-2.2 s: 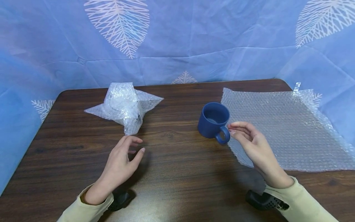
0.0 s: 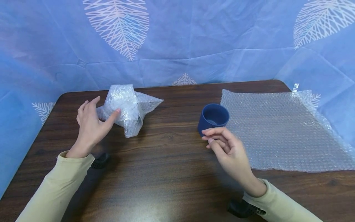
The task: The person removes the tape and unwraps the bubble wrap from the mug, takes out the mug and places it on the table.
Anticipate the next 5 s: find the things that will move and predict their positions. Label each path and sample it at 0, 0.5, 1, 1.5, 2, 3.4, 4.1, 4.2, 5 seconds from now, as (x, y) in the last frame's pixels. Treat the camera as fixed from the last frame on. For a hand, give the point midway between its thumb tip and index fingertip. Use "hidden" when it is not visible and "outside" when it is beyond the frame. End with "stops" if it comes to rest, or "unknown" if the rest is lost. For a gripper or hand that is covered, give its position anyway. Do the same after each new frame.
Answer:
bubble wrap sheet: (124, 109) (124, 109) (126, 109) (130, 112) (137, 118) (149, 130) (149, 128) (149, 127) (154, 128)
left hand: (113, 103) (116, 105) (121, 107) (125, 111) (132, 116) (144, 132) (159, 137) (164, 138) (167, 127)
right hand: (212, 138) (210, 139) (208, 142) (205, 144) (194, 143) (170, 145) stops

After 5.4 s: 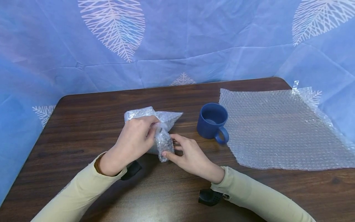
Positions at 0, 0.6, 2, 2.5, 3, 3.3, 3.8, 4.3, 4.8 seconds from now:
bubble wrap sheet: (152, 129) (153, 130) (150, 125) (150, 124) (150, 125) (151, 129) (146, 129) (138, 127) (134, 126)
left hand: (162, 125) (160, 122) (163, 132) (162, 129) (156, 128) unknown

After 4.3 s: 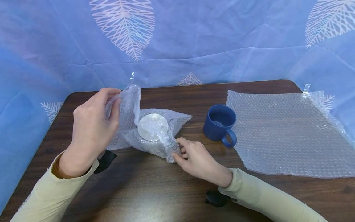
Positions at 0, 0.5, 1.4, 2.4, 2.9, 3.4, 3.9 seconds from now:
bubble wrap sheet: (145, 127) (142, 125) (138, 125) (138, 118) (140, 118) (144, 116) (142, 115)
white mug with black rim and handle: (153, 131) (152, 130) (152, 131) (152, 130) (152, 130) (148, 129) (141, 127)
left hand: (123, 95) (114, 95) (101, 97) (125, 135) (141, 141) (139, 138) (130, 137)
right hand: (178, 150) (178, 150) (178, 151) (177, 152) (176, 153) (168, 151) (160, 148)

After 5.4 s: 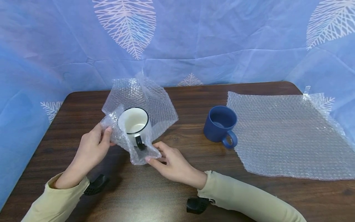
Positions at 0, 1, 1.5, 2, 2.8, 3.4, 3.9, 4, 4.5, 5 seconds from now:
bubble wrap sheet: (141, 117) (139, 124) (139, 126) stops
white mug with black rim and handle: (135, 126) (135, 127) (135, 127) (135, 127) (135, 126) (135, 126) (134, 125) (133, 124) (131, 115) (149, 115)
left hand: (116, 129) (99, 145) (93, 135) (126, 140) (146, 141) (150, 141) (144, 139) (143, 138) (142, 133) (157, 136)
right hand: (152, 154) (166, 160) (170, 161) (177, 160) (183, 161) (185, 162) (186, 162) (186, 162) (188, 161) (199, 154)

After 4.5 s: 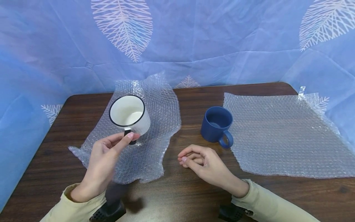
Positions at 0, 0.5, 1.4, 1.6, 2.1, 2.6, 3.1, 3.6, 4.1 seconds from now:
bubble wrap sheet: (135, 129) (135, 129) (135, 129) (135, 129) (135, 129) (126, 126) (115, 125) (110, 125) (110, 125)
white mug with black rim and handle: (129, 117) (146, 115) (180, 123) (187, 128) (186, 133) (174, 130) (162, 128) (157, 126) (159, 127)
left hand: (140, 133) (154, 136) (184, 145) (189, 149) (190, 150) (178, 146) (166, 142) (161, 140) (165, 143)
right hand: (185, 160) (196, 153) (218, 140) (219, 139) (219, 140) (216, 142) (212, 144) (209, 146) (210, 147)

